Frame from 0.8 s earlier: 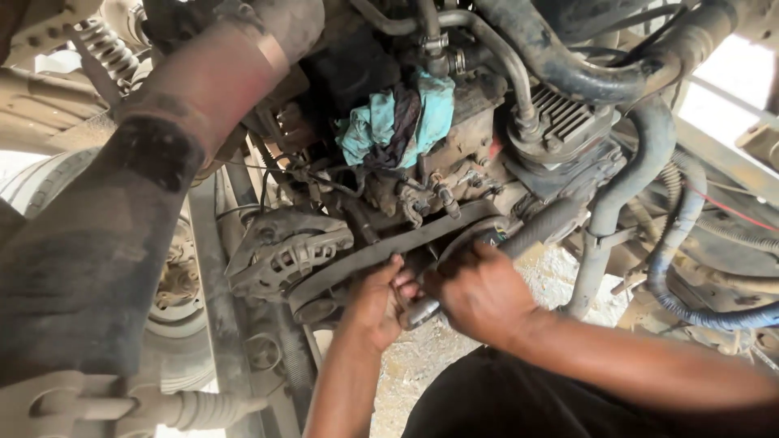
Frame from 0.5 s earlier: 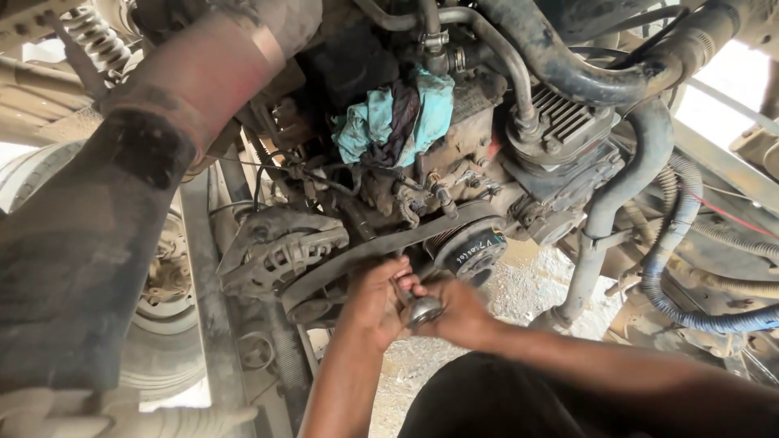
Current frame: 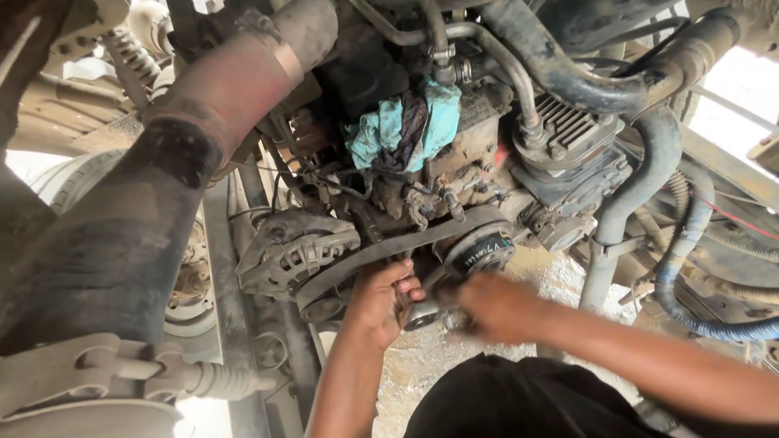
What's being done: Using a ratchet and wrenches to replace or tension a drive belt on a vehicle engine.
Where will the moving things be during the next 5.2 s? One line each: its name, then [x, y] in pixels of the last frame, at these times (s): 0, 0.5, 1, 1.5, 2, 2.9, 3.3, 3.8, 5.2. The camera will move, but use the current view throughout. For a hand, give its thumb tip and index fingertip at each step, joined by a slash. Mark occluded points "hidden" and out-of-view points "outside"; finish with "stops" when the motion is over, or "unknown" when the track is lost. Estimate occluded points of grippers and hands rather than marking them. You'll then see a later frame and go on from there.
chrome ratchet wrench with black grip: [448, 307] [470, 268] [483, 289] [455, 322] [479, 254] [471, 294] [453, 309] [431, 326] [464, 298]
left hand: [408, 261]/[404, 267] [388, 275]/[404, 287] [380, 285]/[394, 293] [394, 279]/[404, 287] [395, 272]/[407, 278] [372, 287]/[390, 290] [374, 280]/[390, 287] [377, 280]/[389, 292] [368, 286]/[387, 290]
right hand: [452, 336]/[457, 316] [510, 273]/[510, 248] [497, 302]/[508, 274] [453, 340]/[457, 325] [485, 292]/[465, 274] [417, 345]/[430, 314] [420, 345]/[413, 309] [413, 341]/[398, 327] [410, 334]/[410, 317]

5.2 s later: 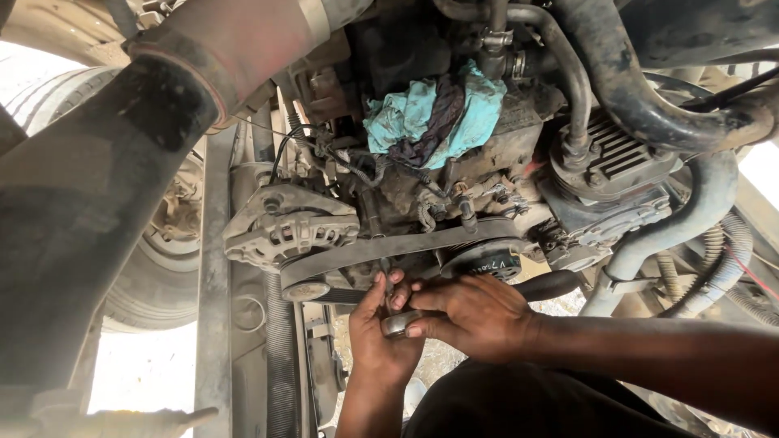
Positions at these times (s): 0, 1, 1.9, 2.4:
chrome ratchet wrench with black grip: [475, 303] [441, 312] [481, 308] [478, 315]
left hand: [375, 275]/[395, 282] [375, 273]/[383, 276] [367, 285]/[376, 290] [365, 282]/[377, 292]
right hand: [413, 332]/[415, 313] [410, 328]/[402, 304] [502, 335]/[496, 296] [510, 336]/[492, 297]

